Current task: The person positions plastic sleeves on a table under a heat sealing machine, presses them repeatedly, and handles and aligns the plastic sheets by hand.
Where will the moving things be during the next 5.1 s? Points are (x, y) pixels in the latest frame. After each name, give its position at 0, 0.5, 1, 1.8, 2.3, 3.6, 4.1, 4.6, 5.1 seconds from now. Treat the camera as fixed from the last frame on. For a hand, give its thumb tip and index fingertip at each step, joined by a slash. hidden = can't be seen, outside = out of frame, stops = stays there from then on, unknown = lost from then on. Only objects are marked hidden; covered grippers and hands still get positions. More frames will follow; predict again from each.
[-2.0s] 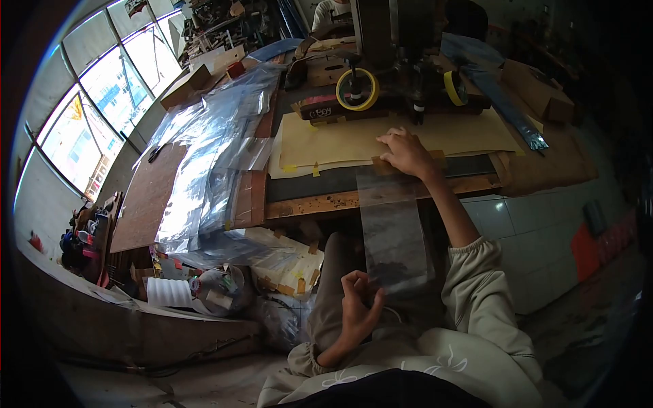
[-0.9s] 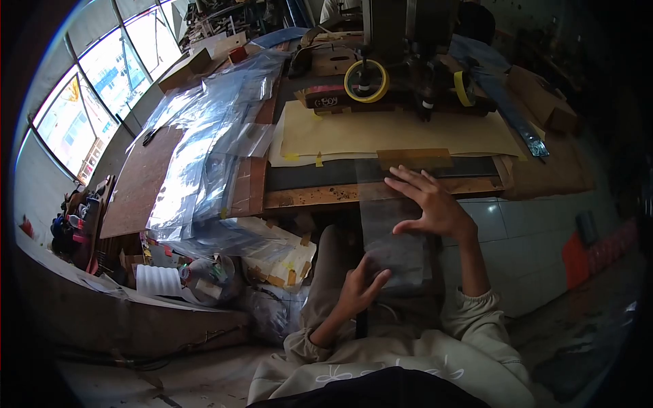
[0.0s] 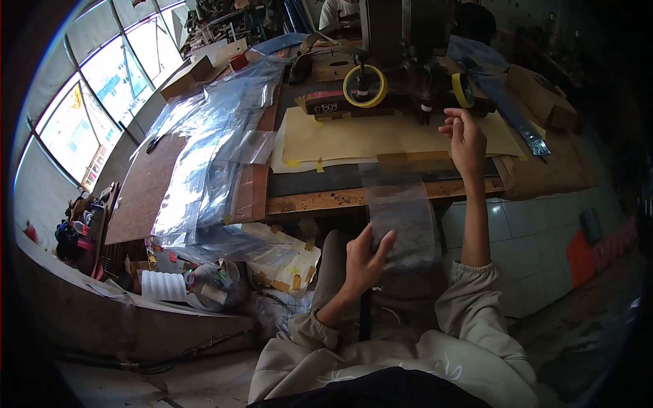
clear plastic sleeve: (399, 214) (395, 199) (398, 188) (393, 182) stops
left hand: (394, 232)/(390, 225) (389, 200)/(369, 192) (389, 193)/(366, 182) (388, 182)/(362, 166) stops
right hand: (447, 117)/(439, 115) (378, 154)/(391, 151) (379, 149)/(389, 143) (378, 138)/(385, 133) (378, 140)/(385, 133) (367, 140)/(372, 122) unknown

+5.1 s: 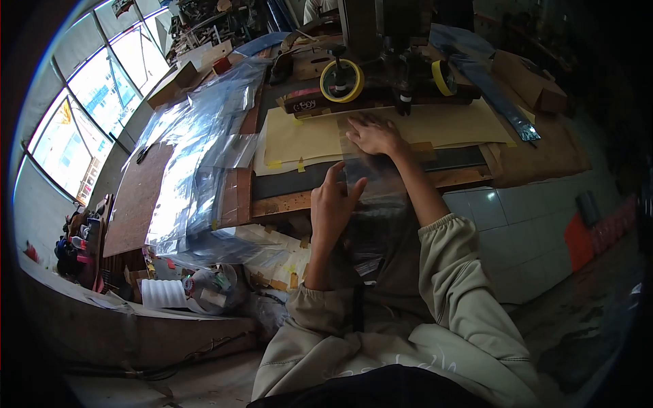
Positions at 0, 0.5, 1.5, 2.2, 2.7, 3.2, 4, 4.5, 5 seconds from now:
clear plastic sleeve: (372, 177) (374, 177) (368, 175) (367, 175) (367, 176) (366, 175) (368, 176) (383, 208) (386, 220)
left hand: (364, 181)/(343, 164) (363, 181)/(343, 164) (374, 160)/(372, 152) stops
right hand: (348, 134)/(352, 117) (348, 134)/(352, 117) (375, 172)/(377, 151) (375, 171)/(376, 149) (374, 171)/(376, 153) (375, 171)/(376, 149) (369, 167)/(373, 149) (375, 178)/(381, 173) (365, 141)/(357, 126)

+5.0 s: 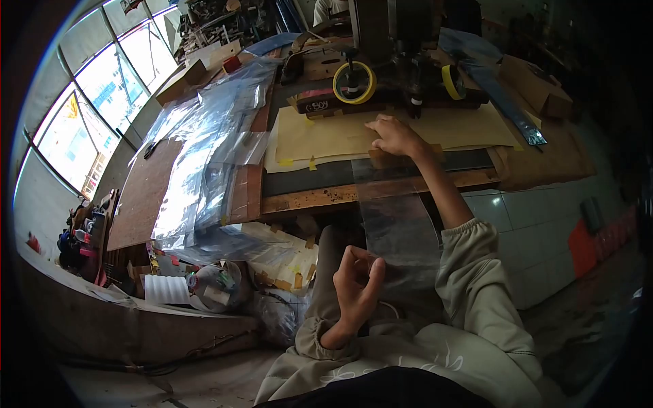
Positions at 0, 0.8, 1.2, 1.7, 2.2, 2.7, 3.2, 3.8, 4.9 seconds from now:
clear plastic sleeve: (396, 219) (396, 222) (399, 218) (397, 217) (396, 219) (398, 218) (398, 219) (399, 221) (390, 204)
left hand: (379, 258)/(371, 263) (380, 259)/(371, 262) (380, 247)/(371, 249) (381, 253)/(371, 255) (379, 256)/(371, 259) (381, 256)/(373, 258) (382, 258)/(374, 261) (382, 262)/(373, 264) (373, 222)/(366, 227)
right hand: (376, 142)/(368, 127) (374, 175)/(373, 156) (368, 166)/(370, 149) (392, 152)/(388, 141) (392, 153)/(398, 121) (393, 157)/(398, 139) (390, 155)/(385, 138) (400, 124)/(397, 127) (377, 124)/(374, 115)

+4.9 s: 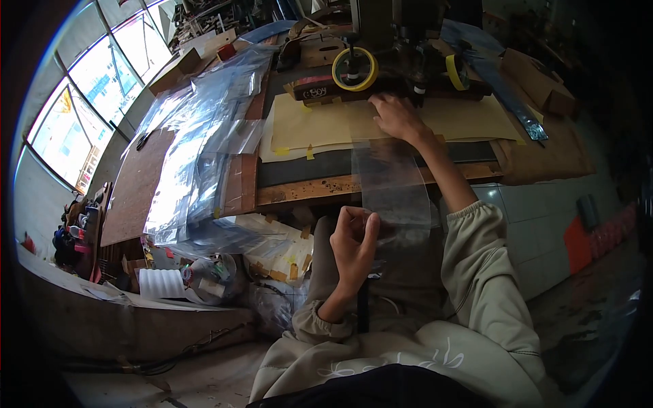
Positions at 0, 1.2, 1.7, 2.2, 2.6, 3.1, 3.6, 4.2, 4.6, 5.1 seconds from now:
clear plastic sleeve: (392, 196) (393, 194) (389, 175) (388, 178) (386, 179) (385, 177) stops
left hand: (374, 215)/(367, 220) (373, 208)/(367, 213) (369, 182)/(363, 189) (370, 186)/(362, 191) (369, 191)/(361, 195) (368, 192)/(361, 198) (367, 189)/(360, 194) (365, 186)/(357, 182) (366, 190)/(352, 175) (365, 192)/(351, 170)
right hand: (378, 112)/(374, 103) (359, 137)/(366, 121) (359, 127)/(364, 115) (359, 124)/(363, 111) (357, 131)/(365, 113) (357, 132)/(361, 108) (356, 130)/(357, 109) (353, 126)/(356, 106) (354, 124)/(355, 105) (352, 123)/(363, 115)

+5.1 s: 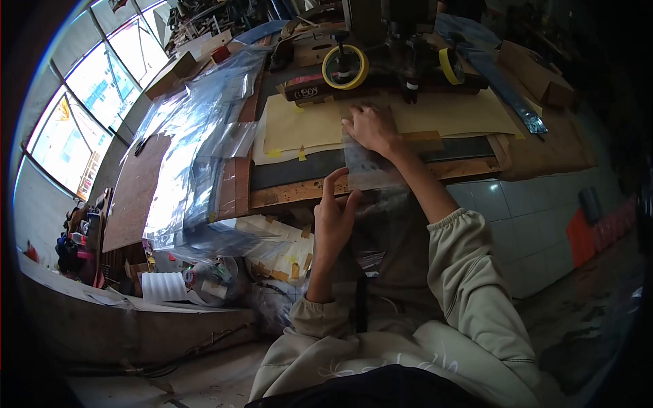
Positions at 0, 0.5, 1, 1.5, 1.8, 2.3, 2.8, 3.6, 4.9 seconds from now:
right hand: (345, 122)/(356, 113) (346, 121)/(355, 111) (347, 118)/(354, 108) (369, 157)/(379, 136) (392, 173)/(393, 152) (393, 174)/(394, 153) unknown

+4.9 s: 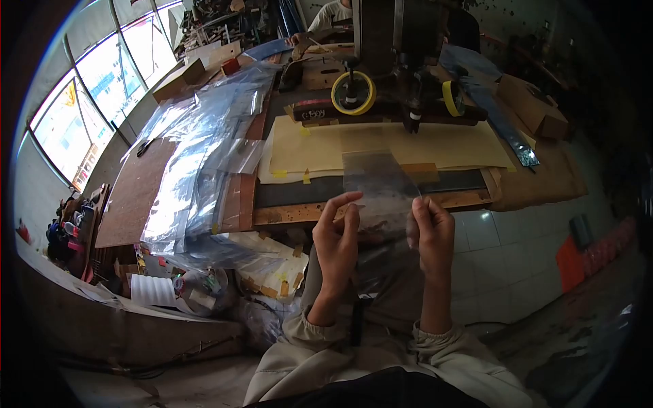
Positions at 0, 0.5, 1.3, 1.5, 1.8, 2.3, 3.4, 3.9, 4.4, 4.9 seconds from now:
clear plastic sleeve: (381, 208) (389, 265) (352, 116) (371, 115) (370, 126) (369, 132) (359, 129) (361, 140) (363, 139) (360, 144)
left hand: (354, 203)/(357, 191) (362, 250)/(379, 236) (341, 117)/(341, 99) (364, 126)/(367, 108) (363, 142)/(358, 114) (360, 159)/(354, 121) (355, 143)/(328, 103) (333, 123)/(338, 117) (338, 122)/(338, 114) (356, 151)/(336, 131)
right hand: (417, 199)/(413, 224) (420, 303)/(410, 264) (413, 191)/(409, 171) (391, 116)/(393, 84) (376, 125)/(374, 91) (375, 133)/(372, 113) (370, 139)/(370, 128) (373, 144)/(377, 141) (380, 150)/(378, 142) (368, 154)/(368, 130)

